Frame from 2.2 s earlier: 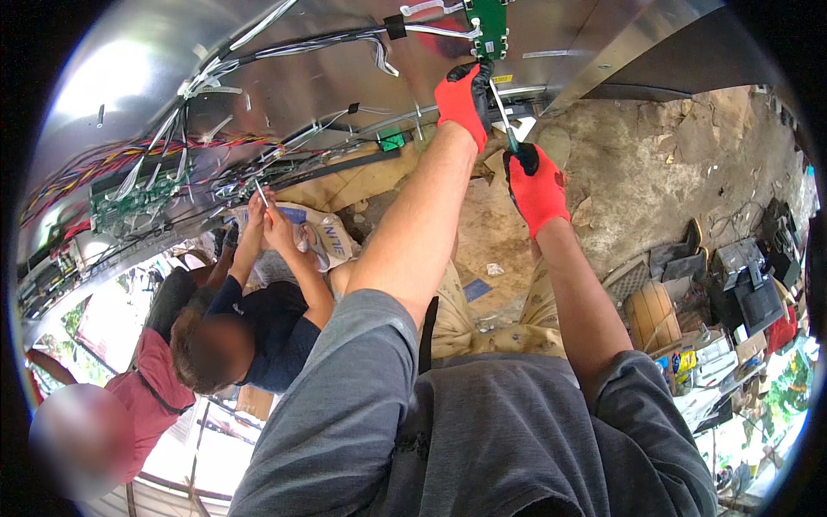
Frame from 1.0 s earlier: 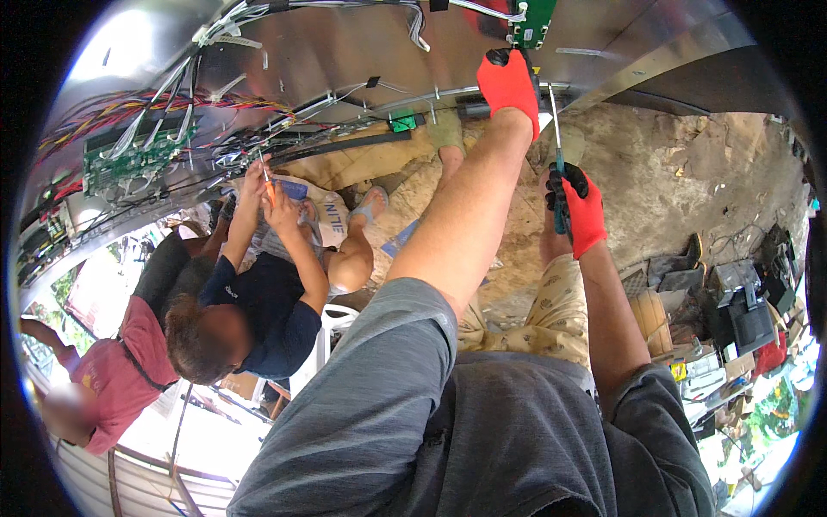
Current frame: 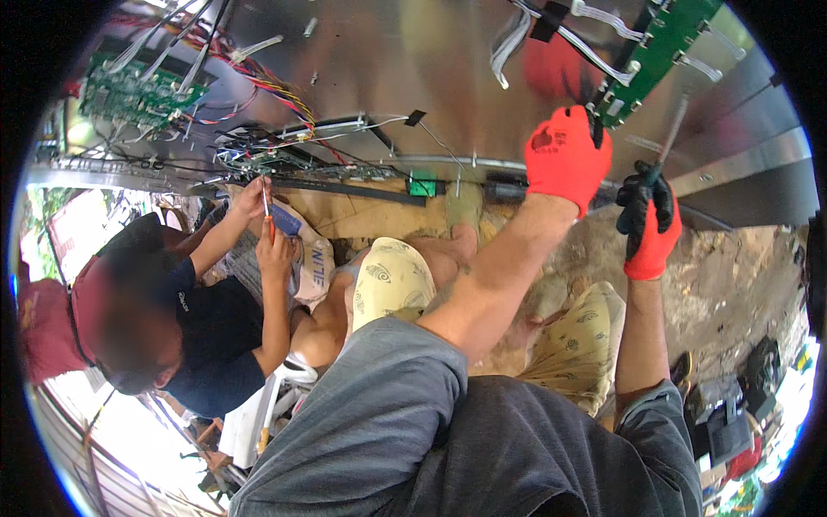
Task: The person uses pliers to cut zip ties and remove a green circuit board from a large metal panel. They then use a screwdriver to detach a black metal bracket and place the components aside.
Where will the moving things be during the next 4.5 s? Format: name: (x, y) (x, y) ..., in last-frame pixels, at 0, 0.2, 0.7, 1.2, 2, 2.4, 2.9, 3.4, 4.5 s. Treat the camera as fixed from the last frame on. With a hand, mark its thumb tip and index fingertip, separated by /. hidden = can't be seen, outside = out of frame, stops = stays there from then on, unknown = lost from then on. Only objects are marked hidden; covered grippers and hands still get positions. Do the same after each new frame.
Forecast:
teal-handled screwdriver: (656, 168) (662, 140) (640, 111) (626, 143) (419, 207) (427, 212) (487, 217) (491, 204) (499, 173)
left hand: (600, 135)/(580, 126) (603, 132)/(587, 125) (602, 123)/(582, 115) (602, 114)/(581, 105) (594, 108)/(589, 98) (601, 112)/(595, 103) (605, 113)/(588, 108) (606, 116)/(587, 108) (596, 107)/(581, 99)
right hand: (644, 191)/(644, 169) (651, 159)/(647, 137) (638, 130)/(629, 109) (628, 162)/(613, 143) (434, 228)/(420, 208) (453, 226)/(442, 213) (525, 218)/(512, 209) (512, 215)/(501, 195) (529, 174)/(515, 169)

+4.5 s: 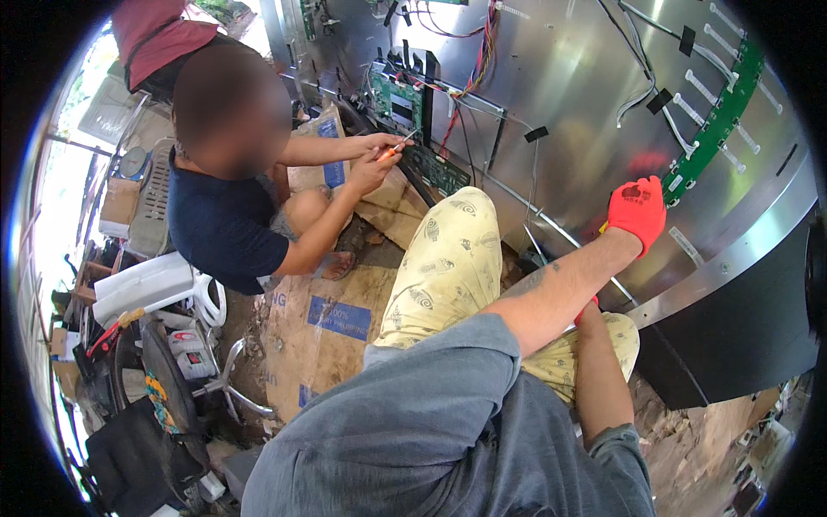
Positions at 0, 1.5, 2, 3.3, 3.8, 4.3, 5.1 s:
teal-handled screwdriver: (539, 253) (580, 291) (630, 289) (645, 279) (664, 279) (665, 288) (667, 288)
left hand: (657, 204)/(650, 193) (619, 174)/(635, 182) (635, 232)/(646, 240) (658, 224)/(667, 225) (670, 226)/(674, 231) (679, 224)/(678, 236) (684, 230)/(680, 241)
right hand: (563, 267)/(553, 260) (582, 305)/(582, 288) (619, 316)/(629, 301) (647, 310)/(643, 295) (673, 305)/(666, 292) (654, 310)/(668, 292) (676, 326)/(655, 308)

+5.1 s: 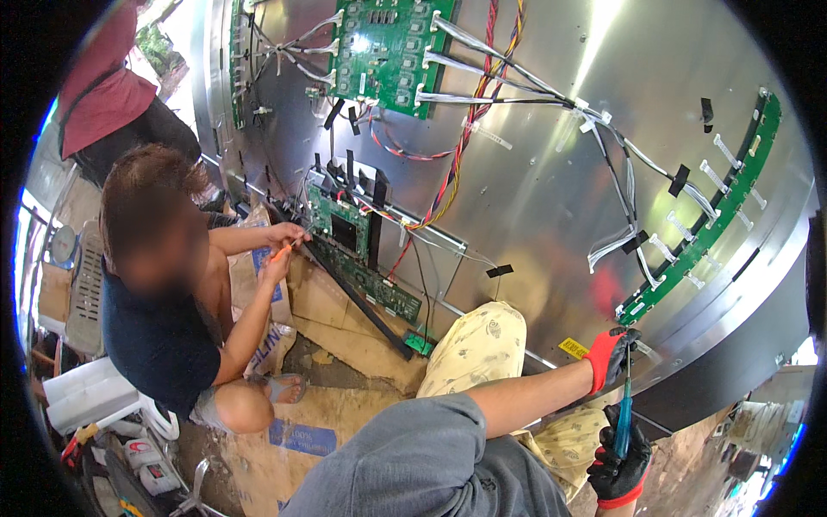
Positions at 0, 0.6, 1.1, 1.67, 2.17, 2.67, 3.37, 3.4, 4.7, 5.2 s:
teal-handled screwdriver: (627, 394) (625, 390) (627, 393) (628, 392) (629, 394) (627, 392) (628, 388) (628, 388) (617, 421) (616, 418)
right hand: (638, 424)/(617, 412) (618, 424)/(624, 411) (622, 431)/(625, 419) (637, 418)/(624, 410) (642, 408)/(622, 403) (643, 394)/(622, 390) (638, 375)/(623, 379) (638, 374)/(623, 378) (628, 422)/(612, 415) (626, 421)/(610, 415)

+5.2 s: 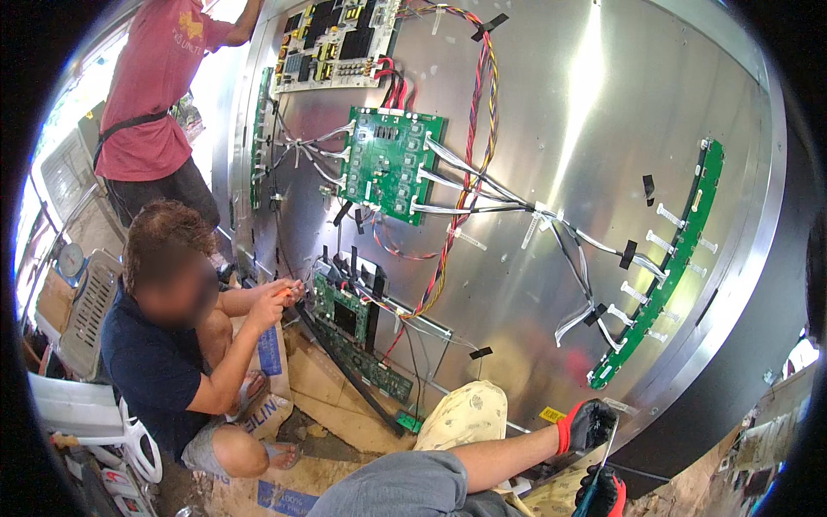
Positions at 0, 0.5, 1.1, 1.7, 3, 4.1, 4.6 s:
teal-handled screwdriver: (600, 470) (593, 476) (589, 455) (587, 454) (578, 480) (597, 460) (597, 467)
left hand: (605, 404)/(611, 414) (614, 423)/(618, 433) (590, 402)/(603, 402) (589, 397)/(602, 399) (579, 387)/(580, 392) (581, 394)/(582, 397) (575, 394)/(576, 398)
right hand: (609, 471)/(594, 469) (610, 461)/(598, 460) (583, 481)/(593, 463) (582, 479)/(586, 464) (566, 504)/(581, 488) (585, 485)/(607, 472) (585, 488)/(607, 480)

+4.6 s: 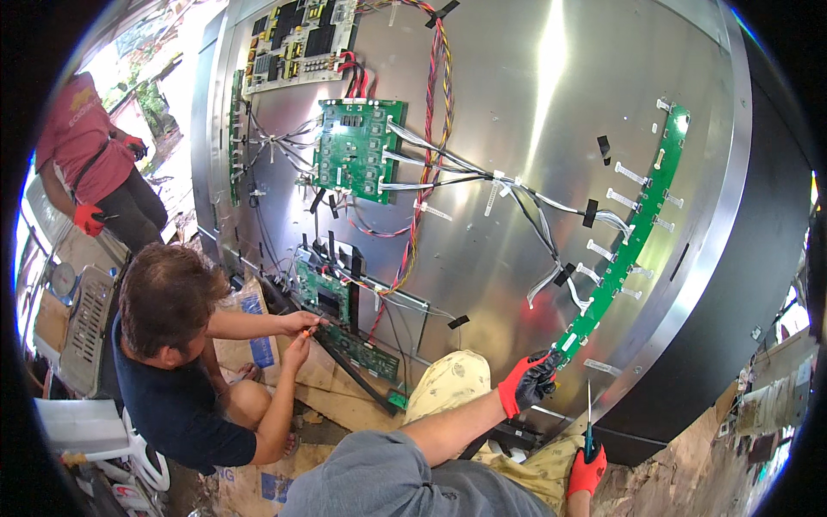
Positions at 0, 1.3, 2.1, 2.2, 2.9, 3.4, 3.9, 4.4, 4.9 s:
long narrow green circuit board: (638, 233) (646, 232) (645, 242) (645, 242) (650, 238) (648, 241) (650, 218) (635, 237) (634, 242)
left hand: (554, 357)/(556, 361) (566, 353)/(566, 360) (571, 350)/(574, 358) (570, 349)/(574, 356) (572, 347)/(577, 353) (573, 347)/(579, 350) (568, 346)/(574, 352) (554, 350)/(559, 356) (557, 352)/(555, 358)
right hand: (580, 454)/(601, 445) (637, 262)/(632, 266) (659, 251)/(660, 246) (648, 250)/(645, 242) (655, 241)/(649, 237) (655, 236)/(649, 235) (659, 203)/(651, 205) (651, 217)/(648, 213) (651, 223)/(645, 217)

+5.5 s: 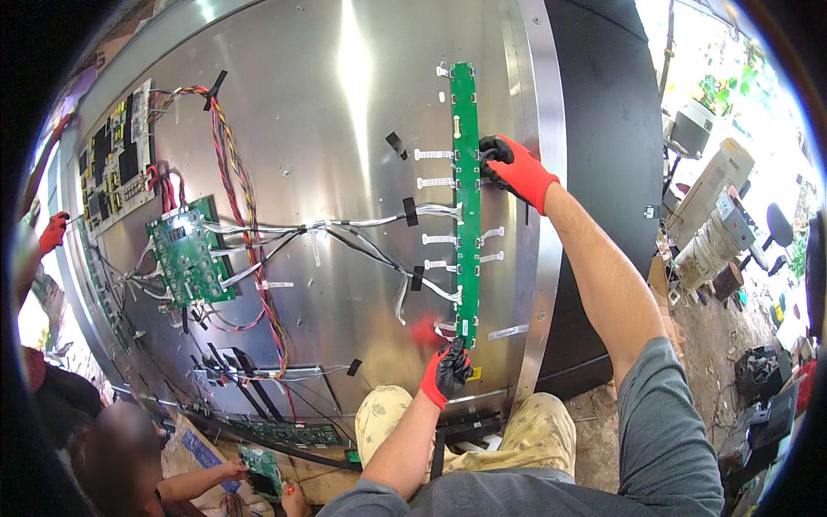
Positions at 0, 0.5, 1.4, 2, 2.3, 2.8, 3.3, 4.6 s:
long narrow green circuit board: (469, 207) (460, 205) (455, 200) (457, 201) (459, 201) (455, 202) (456, 201) (465, 182)
left hand: (457, 341)/(457, 350) (438, 352)/(438, 353) (453, 119)/(438, 128) (457, 122)/(444, 132) (459, 122)/(445, 132) (455, 123)/(440, 133) (457, 120)/(441, 132) (459, 113)/(438, 115)
right hand: (490, 165)/(481, 150) (482, 164)/(478, 154) (484, 162)/(471, 153) (473, 160)/(473, 165) (473, 156)/(469, 160) (486, 177)/(487, 157) (479, 186)/(472, 180) (485, 258)/(484, 229)

